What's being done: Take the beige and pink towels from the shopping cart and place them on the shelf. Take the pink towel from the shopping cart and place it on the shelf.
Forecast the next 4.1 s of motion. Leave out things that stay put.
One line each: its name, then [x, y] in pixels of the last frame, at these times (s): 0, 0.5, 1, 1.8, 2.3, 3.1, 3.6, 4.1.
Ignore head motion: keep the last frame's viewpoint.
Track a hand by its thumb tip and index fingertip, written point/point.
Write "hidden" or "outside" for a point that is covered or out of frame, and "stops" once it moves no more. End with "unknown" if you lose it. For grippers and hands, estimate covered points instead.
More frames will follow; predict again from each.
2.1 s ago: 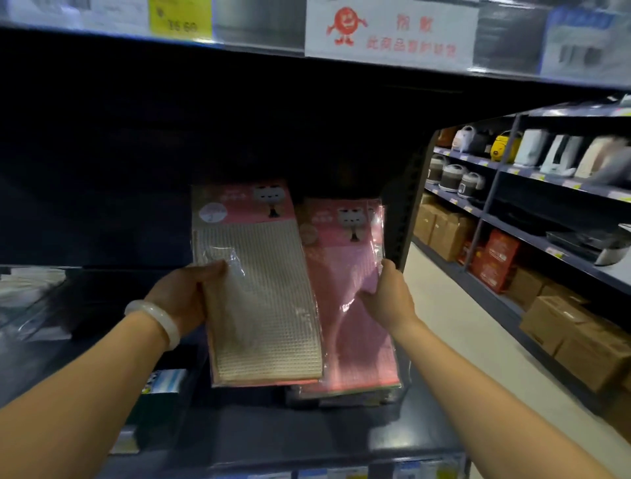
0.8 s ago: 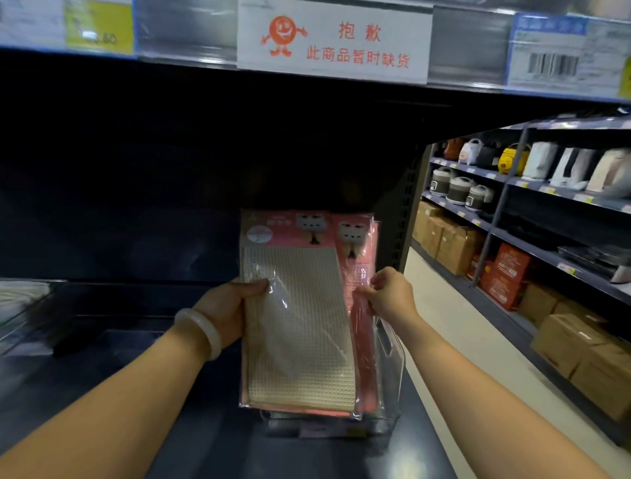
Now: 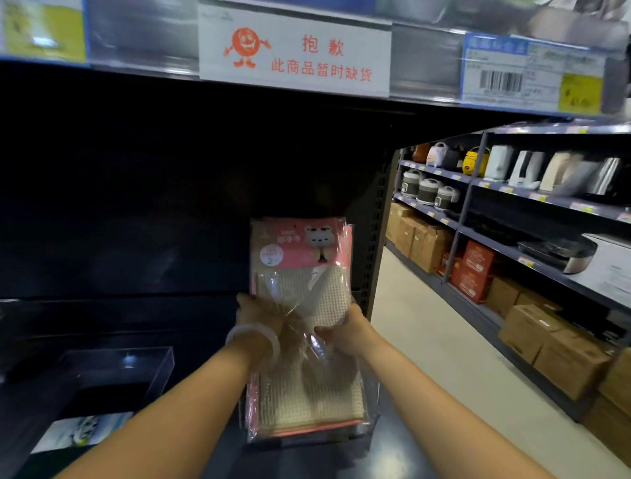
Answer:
beige waffle towel pack: [304, 326] [307, 327] [306, 320] [310, 320] [314, 318] hidden hidden hidden
left hand: [275, 299]/[250, 296] [297, 314]/[285, 313] [294, 315]/[270, 299] [292, 300]/[254, 267] [135, 387]/[121, 333] unknown
right hand: [306, 329]/[333, 312] [308, 335]/[322, 314] [317, 333]/[338, 300] [314, 313]/[347, 272] [137, 390]/[135, 331] outside outside outside

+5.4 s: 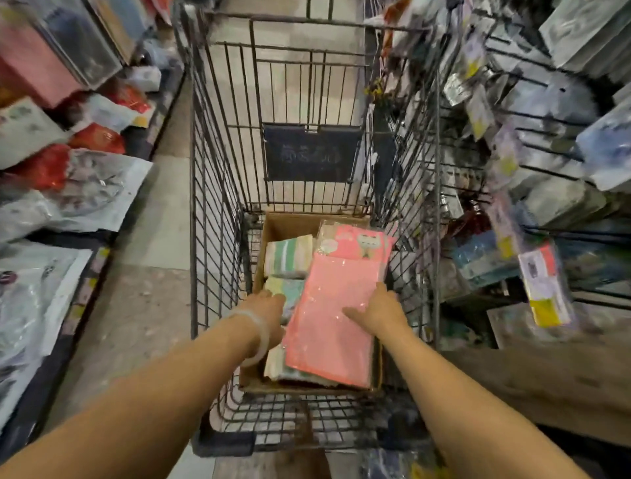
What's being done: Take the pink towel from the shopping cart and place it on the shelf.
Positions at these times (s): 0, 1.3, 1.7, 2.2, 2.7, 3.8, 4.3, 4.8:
pink waffle towel pack: [335, 304] [277, 293] [275, 298] outside hidden hidden hidden hidden
pink waffle towel pack: hidden [348, 300] [359, 301] outside hidden hidden hidden hidden
left hand: [283, 323]/[283, 299] [268, 272]/[273, 258] [263, 268]/[268, 259] [176, 433]/[194, 426] unknown
right hand: [342, 307]/[376, 288] [357, 289]/[379, 294] [365, 278]/[369, 255] outside unknown

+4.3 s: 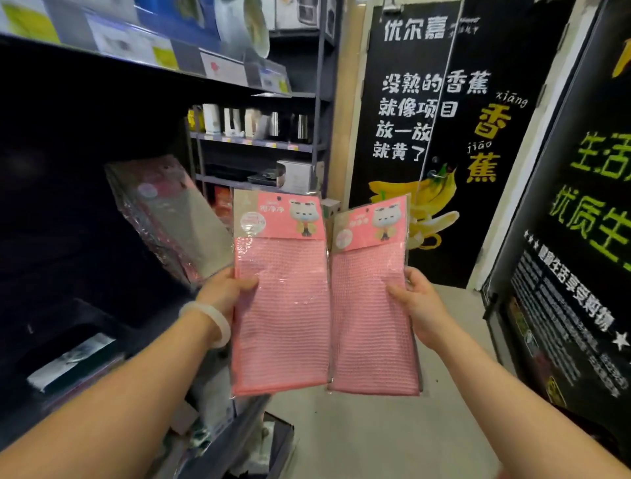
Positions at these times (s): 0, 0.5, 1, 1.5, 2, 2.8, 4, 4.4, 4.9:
pink waffle towel pack: [281, 293] [234, 250] [147, 236] [141, 227] [178, 211] [189, 229] [190, 222] [188, 229] [186, 223]
pink waffle towel pack: [373, 298] [298, 228] [215, 202] [192, 218] [208, 224] hidden hidden hidden hidden
left hand: [258, 284]/[264, 268] [210, 245]/[215, 234] [107, 231]/[111, 216] [103, 219]/[110, 206] [162, 202]/[153, 200] [183, 203]/[162, 218] [188, 198]/[161, 207] [162, 183]/[141, 209] [163, 184]/[158, 199]
right hand: [383, 284]/[386, 271] [304, 218]/[304, 208] [220, 191]/[219, 179] [198, 207]/[204, 204] [201, 204]/[203, 207] [189, 212]/[190, 217] [193, 219]/[187, 211] [183, 194]/[189, 187] [180, 188]/[171, 191]

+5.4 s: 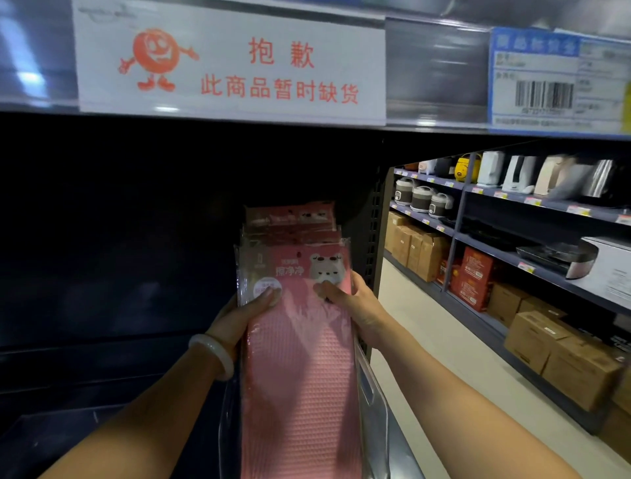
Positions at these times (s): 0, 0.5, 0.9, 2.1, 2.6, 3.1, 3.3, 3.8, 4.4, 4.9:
pink waffle towel pack: [299, 363] [299, 359] [303, 367] [310, 377] [300, 382] [303, 367] [299, 359] [296, 351] [294, 363] [296, 358]
left hand: [279, 294]/[278, 289] [272, 291]/[279, 296] [261, 339]/[267, 298] [273, 385]/[278, 311] [274, 405]/[287, 331] [274, 362]/[280, 301] [287, 323]/[283, 289] [281, 297]/[283, 299] [273, 302]/[282, 301] [258, 300]/[263, 310]
right hand: [314, 292]/[328, 270] [326, 293]/[327, 285] [343, 313]/[335, 274] [346, 333]/[341, 286] [327, 350]/[336, 294] [325, 319]/[337, 271] [320, 301]/[331, 262] [308, 296]/[344, 272] [302, 293]/[316, 273] [307, 293]/[310, 297]

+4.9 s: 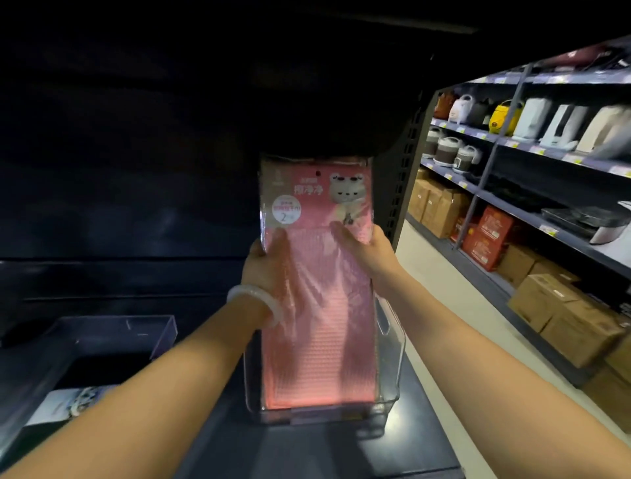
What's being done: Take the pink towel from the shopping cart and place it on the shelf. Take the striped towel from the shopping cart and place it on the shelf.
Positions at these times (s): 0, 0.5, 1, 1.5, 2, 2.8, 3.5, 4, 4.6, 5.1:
left hand: [282, 227]/[285, 240] [268, 278]/[247, 228] outside unknown
right hand: [332, 224]/[334, 230] [282, 272]/[292, 235] outside unknown

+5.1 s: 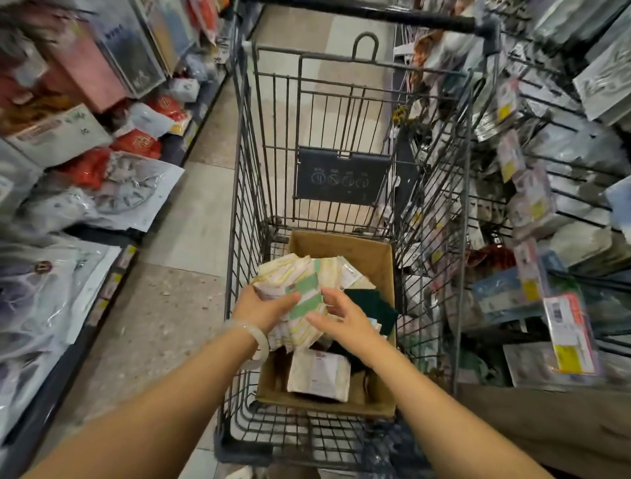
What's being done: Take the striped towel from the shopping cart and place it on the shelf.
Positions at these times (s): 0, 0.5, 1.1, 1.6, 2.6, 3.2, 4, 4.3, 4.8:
white and yellow striped towel bundle with green band: [296, 299] [278, 333] [279, 340] outside hidden hidden hidden hidden hidden
yellow-green towel bundle: [312, 313] [311, 311] [337, 305] outside hidden hidden hidden hidden hidden
left hand: [306, 295]/[283, 283] [284, 322]/[258, 310] [277, 346]/[255, 315] outside unknown
right hand: [305, 314]/[317, 291] [314, 329]/[325, 292] [328, 349]/[372, 300] outside unknown

